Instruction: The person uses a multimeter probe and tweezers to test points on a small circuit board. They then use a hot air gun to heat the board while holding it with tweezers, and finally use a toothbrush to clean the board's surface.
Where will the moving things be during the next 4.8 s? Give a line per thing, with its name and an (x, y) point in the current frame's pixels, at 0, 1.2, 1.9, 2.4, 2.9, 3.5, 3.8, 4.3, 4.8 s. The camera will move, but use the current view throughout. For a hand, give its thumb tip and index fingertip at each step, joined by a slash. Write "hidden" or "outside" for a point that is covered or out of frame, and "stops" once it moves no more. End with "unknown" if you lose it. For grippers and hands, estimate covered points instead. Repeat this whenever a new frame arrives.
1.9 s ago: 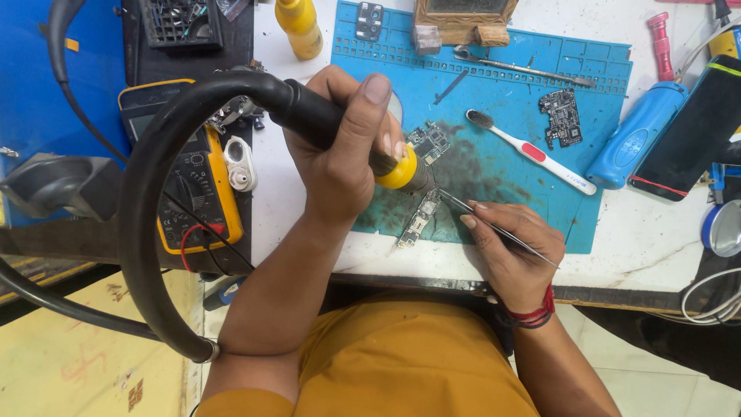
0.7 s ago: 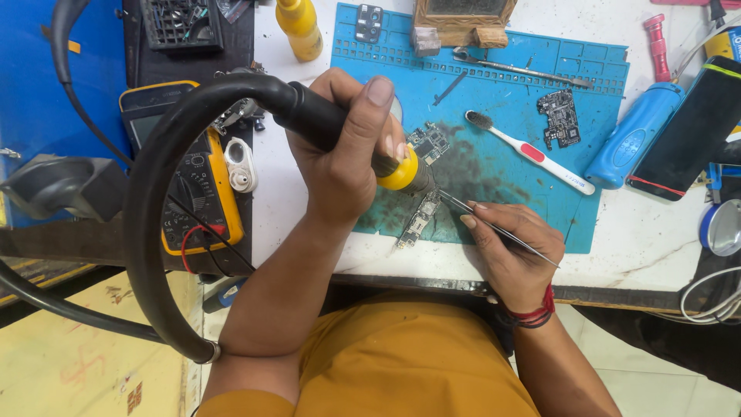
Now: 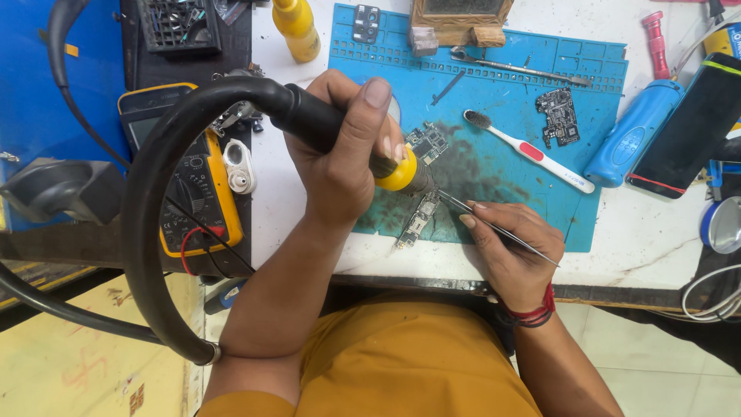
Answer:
black hot air gun with yellow collar: (335, 131) (333, 129) (338, 129) (337, 131) (333, 130) (334, 180) (211, 359) (40, 175) (49, 198)
metal tweezers: (498, 228) (502, 228) (500, 227) (499, 228) (500, 228) (518, 222) (519, 222) (516, 219) (526, 215)
left hand: (377, 90)/(365, 129) (379, 87)/(365, 121) (380, 88)/(368, 119) (380, 90)/(367, 121) (374, 88)/(362, 119) (284, 144)/(311, 170) outside/(156, 376) (31, 268)/(65, 216) (321, 234)/(317, 220)
right hand: (468, 220)/(476, 205) (471, 219)/(481, 208) (469, 221)/(478, 210) (468, 221)/(478, 209) (473, 219)/(483, 208) (490, 211)/(501, 198) (491, 214)/(503, 199) (489, 213)/(500, 198) (501, 209)/(514, 193)

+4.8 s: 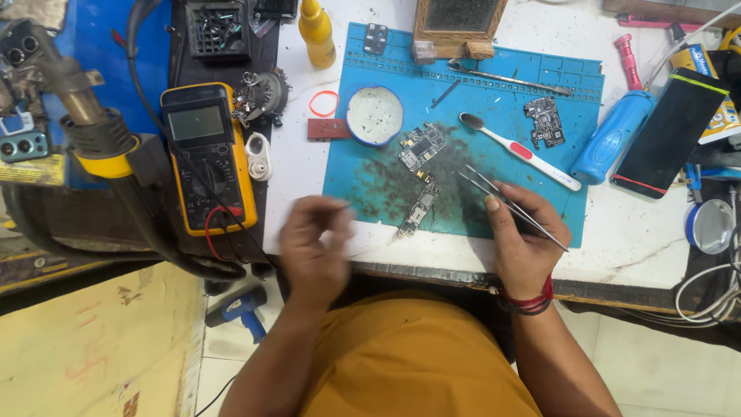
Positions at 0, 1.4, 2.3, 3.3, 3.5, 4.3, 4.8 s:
metal tweezers: (513, 207) (493, 211) (489, 208) (495, 218) stops
round blue-rimmed tin of flux paste: (374, 116) (421, 181) (419, 183) (367, 134) stops
left hand: (332, 212)/(328, 201) (432, 209)/(396, 160) (432, 210)/(395, 161) (432, 218)/(431, 205) (431, 217)/(429, 205) stops
right hand: (491, 202)/(502, 189) (468, 204)/(477, 193) (465, 205)/(475, 191) (472, 214)/(478, 203) stops

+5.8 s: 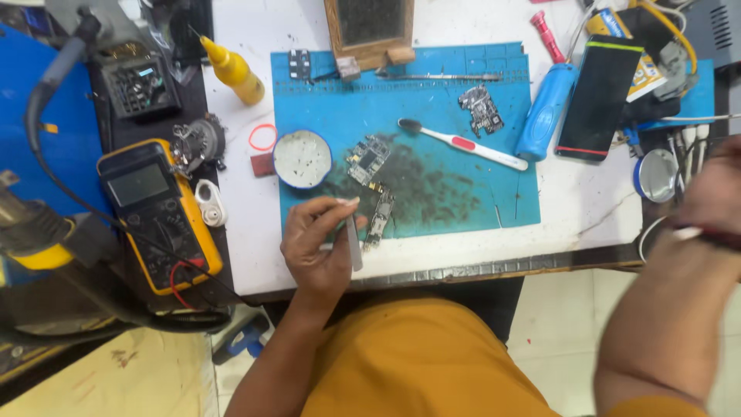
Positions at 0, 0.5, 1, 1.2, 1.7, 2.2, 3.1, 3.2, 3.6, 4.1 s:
metal tweezers: (353, 241) (322, 225) (321, 224) (326, 218) (335, 219) stops
green soldering iron: hidden hidden hidden (578, 255) (459, 228) stops
left hand: (359, 222)/(354, 205) (361, 214)/(349, 202) (358, 214)/(350, 207) (363, 209)/(357, 203) (368, 206)/(362, 201) stops

